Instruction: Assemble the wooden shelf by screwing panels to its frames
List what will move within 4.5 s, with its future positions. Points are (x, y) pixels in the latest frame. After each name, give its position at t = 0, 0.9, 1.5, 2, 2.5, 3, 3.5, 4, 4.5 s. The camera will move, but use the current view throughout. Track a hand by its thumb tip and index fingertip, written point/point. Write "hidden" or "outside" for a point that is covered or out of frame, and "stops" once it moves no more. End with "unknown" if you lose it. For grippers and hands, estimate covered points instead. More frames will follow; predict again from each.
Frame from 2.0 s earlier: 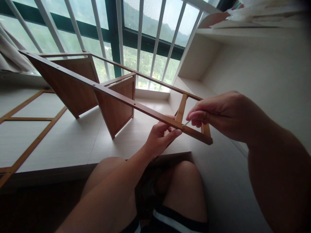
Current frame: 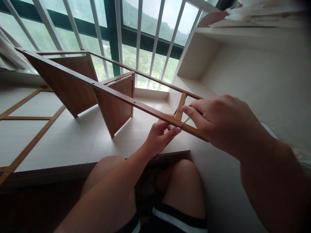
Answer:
right hand: (183, 109)/(193, 120) (196, 108)/(191, 110) (197, 118)/(186, 123) (195, 120)/(187, 128) (186, 111)/(200, 123) (192, 110)/(201, 117) (192, 115)/(192, 121) (191, 117)/(191, 125) (190, 107)/(207, 122)

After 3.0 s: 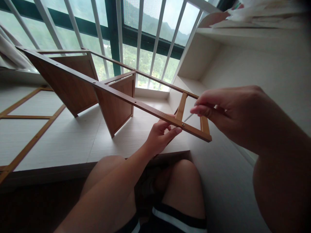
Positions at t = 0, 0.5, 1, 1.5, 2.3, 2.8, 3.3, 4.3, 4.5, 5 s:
right hand: (194, 110)/(203, 117) (194, 115)/(194, 121) (193, 117)/(193, 124) (192, 107)/(209, 122) (195, 117)/(196, 124) (189, 111)/(205, 126) (199, 109)/(199, 115) (190, 112)/(199, 126) (194, 107)/(203, 121) (189, 121)/(191, 122)

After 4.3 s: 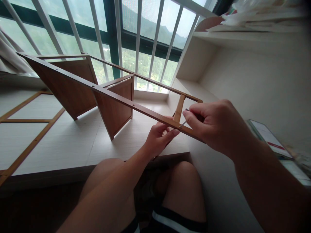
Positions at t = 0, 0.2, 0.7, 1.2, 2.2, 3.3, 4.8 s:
small metal hex key: (185, 122) (187, 116) (185, 122) (184, 122) stops
right hand: (187, 114)/(196, 128) (190, 110)/(199, 123) (186, 123)/(188, 124) (186, 121)/(192, 127) (185, 122)/(188, 126) (186, 123)/(189, 126) (186, 124)/(192, 128)

